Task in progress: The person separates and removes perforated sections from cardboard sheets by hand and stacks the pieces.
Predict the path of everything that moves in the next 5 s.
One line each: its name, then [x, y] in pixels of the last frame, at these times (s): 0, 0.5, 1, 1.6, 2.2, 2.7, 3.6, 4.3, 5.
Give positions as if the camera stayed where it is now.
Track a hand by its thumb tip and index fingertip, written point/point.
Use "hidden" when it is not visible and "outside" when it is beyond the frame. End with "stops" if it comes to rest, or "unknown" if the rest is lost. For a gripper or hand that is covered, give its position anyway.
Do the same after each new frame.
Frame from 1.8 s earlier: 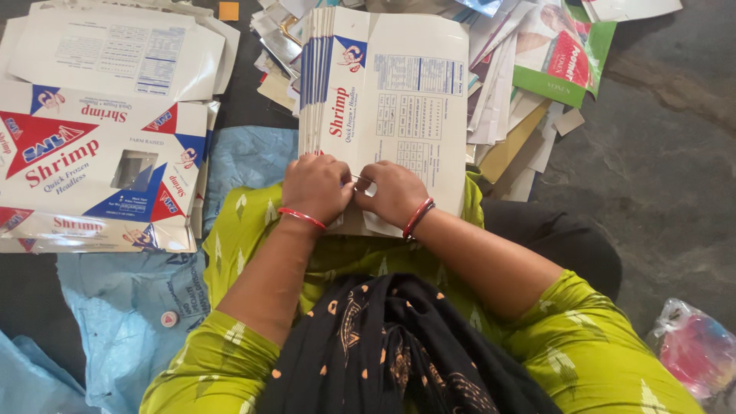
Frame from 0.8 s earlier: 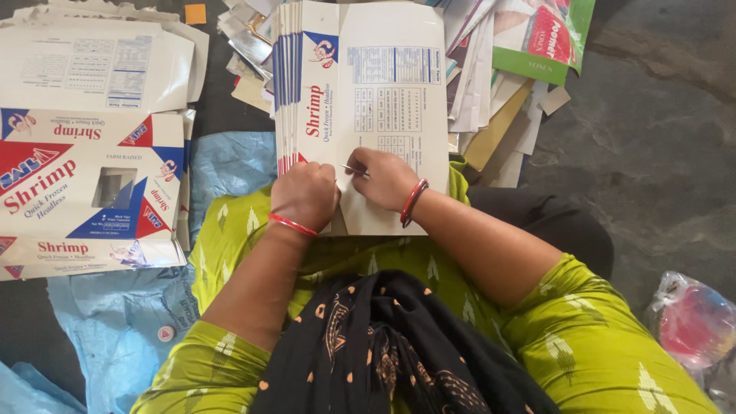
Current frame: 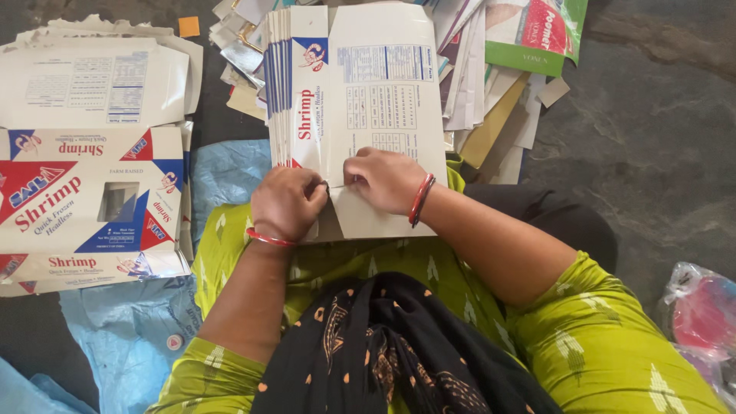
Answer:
printed shrimp carton: [368, 120] [367, 121] [367, 121] [374, 124] [379, 122] [382, 120] [376, 115] [363, 113] [357, 109]
thin metal pick: [338, 186] [338, 191] [334, 186] [346, 186] [366, 155] hidden hidden [340, 190] hidden
left hand: [323, 187]/[316, 188] [325, 190]/[321, 191] [328, 192]/[321, 192] [331, 188]/[325, 188] [333, 185]/[327, 185] [335, 184]/[329, 182] [335, 173]/[331, 172] [303, 156]/[303, 154] [286, 146]/[282, 120]
right hand: [357, 185]/[354, 182] [352, 185]/[350, 183] [349, 184]/[345, 183] [362, 180]/[358, 180] [363, 157]/[363, 154] [365, 156]/[358, 156] [380, 2]/[376, 4] [322, 232]/[324, 178] [363, 170]/[374, 169]

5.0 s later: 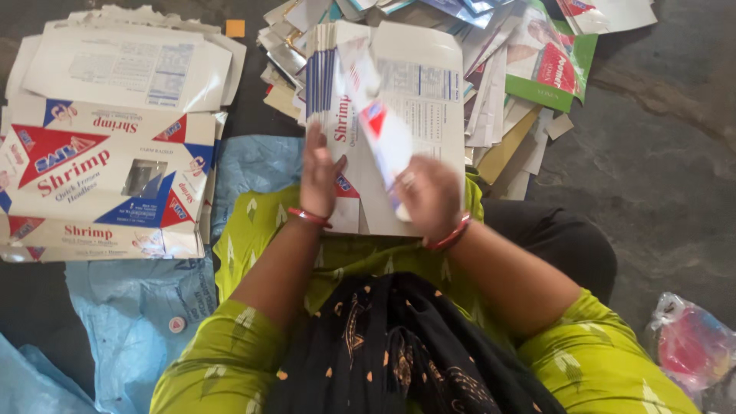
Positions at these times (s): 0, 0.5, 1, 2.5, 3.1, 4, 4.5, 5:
printed shrimp carton: [397, 121] [612, 98] [368, 102] [314, 209] [246, 37] [351, 118] [330, 110] [95, 89]
left hand: [319, 147]/[316, 124] [402, 202]/[382, 154] [365, 155]/[376, 137] [236, 107]/[269, 125] [274, 124]/[250, 98] [256, 213]/[257, 183] [253, 179]/[246, 163] [144, 188]/[122, 180]
right hand: [394, 177]/[404, 178] [658, 114]/[668, 103] [625, 113]/[619, 106] [479, 126]/[461, 122] [484, 116]/[467, 112] [481, 115]/[497, 96] [472, 116]/[487, 93] [501, 89]/[493, 98]

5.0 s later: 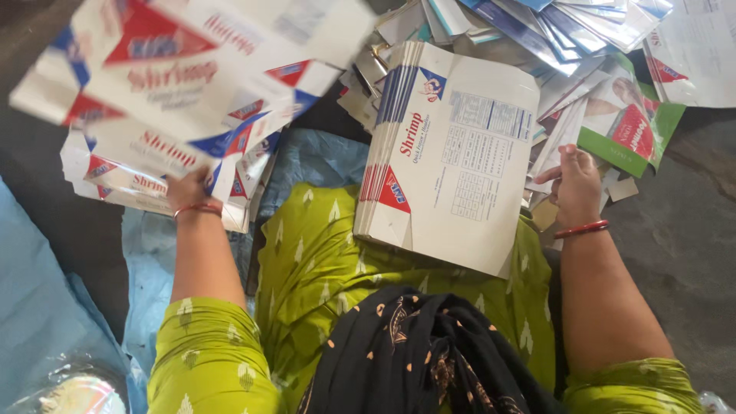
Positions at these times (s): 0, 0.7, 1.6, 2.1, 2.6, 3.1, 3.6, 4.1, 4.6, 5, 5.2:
printed shrimp carton: [190, 69] [184, 112] [220, 112] stops
left hand: [208, 166]/[189, 154] [190, 202]/[157, 216] [381, 202]/[387, 182] [394, 237]/[392, 205] [394, 228]/[391, 214] [395, 229]/[387, 220] [392, 224]/[385, 220] [397, 227]/[389, 222] [393, 237]/[388, 225] [395, 231]/[402, 213] [402, 229]/[405, 211]
right hand: [570, 144]/[558, 150] [557, 150]/[556, 152] [426, 219]/[425, 220] [425, 217]/[425, 214] [431, 219]/[424, 217] [430, 217]/[424, 215] [429, 210]/[423, 210] [432, 207]/[429, 207] [438, 213]/[432, 210] [436, 216]/[433, 212] [432, 217]/[431, 213]

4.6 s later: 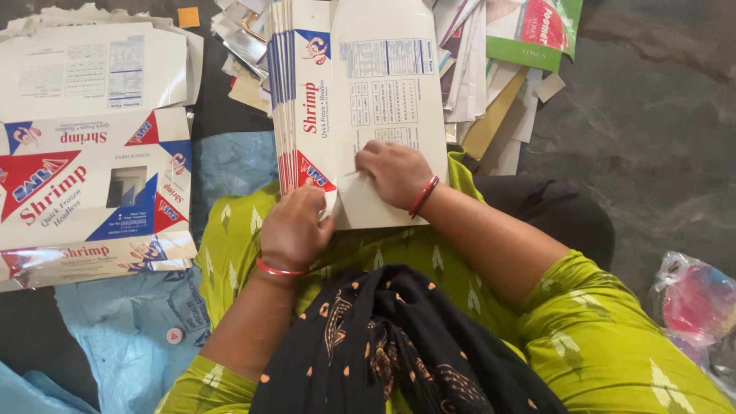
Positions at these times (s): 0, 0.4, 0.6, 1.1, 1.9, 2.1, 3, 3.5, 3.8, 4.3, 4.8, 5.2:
left hand: [330, 215]/[320, 205] [330, 209]/[329, 188] [334, 204]/[330, 185] [330, 198]/[324, 191] [325, 194]/[319, 190] [326, 192]/[319, 188] stops
right hand: [368, 175]/[361, 173] [365, 179]/[361, 176] [361, 181]/[360, 177] [358, 174]/[350, 171] [351, 189]/[346, 185] [362, 169]/[356, 167] [359, 178]/[353, 175] [355, 176]/[353, 174] [356, 176]/[352, 174] [354, 175]/[351, 173] [355, 175]/[356, 172] [351, 193]/[351, 191]

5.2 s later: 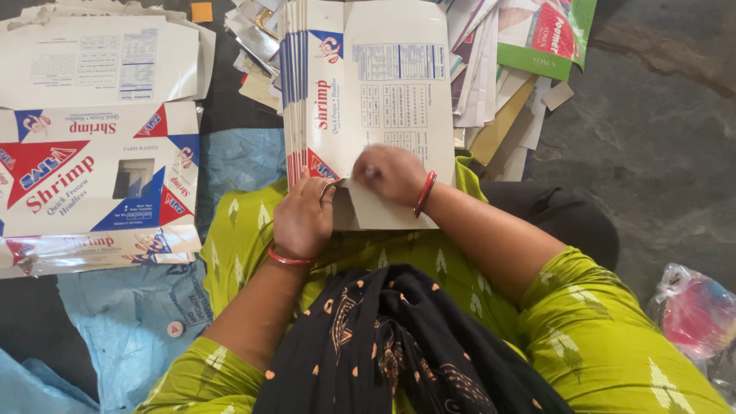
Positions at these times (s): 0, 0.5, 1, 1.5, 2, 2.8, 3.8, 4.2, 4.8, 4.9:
left hand: [330, 187]/[326, 182] [315, 181]/[315, 176] [331, 189]/[326, 188] [327, 184]/[322, 185] [329, 198]/[326, 191] [342, 179]/[337, 178] stops
right hand: [357, 193]/[357, 191] [367, 176]/[366, 174] [361, 176]/[362, 175] [357, 179]/[359, 177] [360, 180]/[359, 177] [359, 180]/[358, 177] [361, 178]/[359, 178] [362, 172]/[361, 171] [364, 161]/[366, 159] [367, 150]/[369, 148]

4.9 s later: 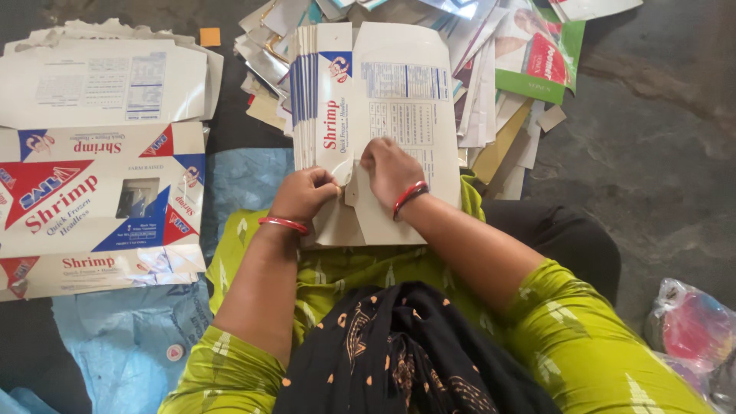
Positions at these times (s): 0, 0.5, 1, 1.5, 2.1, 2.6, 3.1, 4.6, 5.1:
printed shrimp carton: [388, 133] [388, 134] [392, 125] [391, 120] [370, 128] [369, 123] [377, 121] [333, 140] [304, 169]
thin metal pick: hidden hidden hidden [416, 28] [375, 206] [324, 213] hidden hidden hidden
left hand: [336, 189]/[334, 187] [344, 191]/[343, 189] [343, 187]/[345, 185] [332, 183]/[330, 179] [271, 167]/[288, 150] [278, 157]/[285, 152] [295, 138]/[303, 139] [321, 153]/[350, 133] [328, 159]/[344, 146]
right hand: [365, 162]/[367, 160] [371, 119]/[367, 118] [378, 50]/[373, 47] [399, 44]/[410, 30] [362, 220]/[363, 185] [310, 228]/[317, 186] [345, 180]/[355, 183] [472, 130]/[465, 125] [458, 138]/[449, 133]

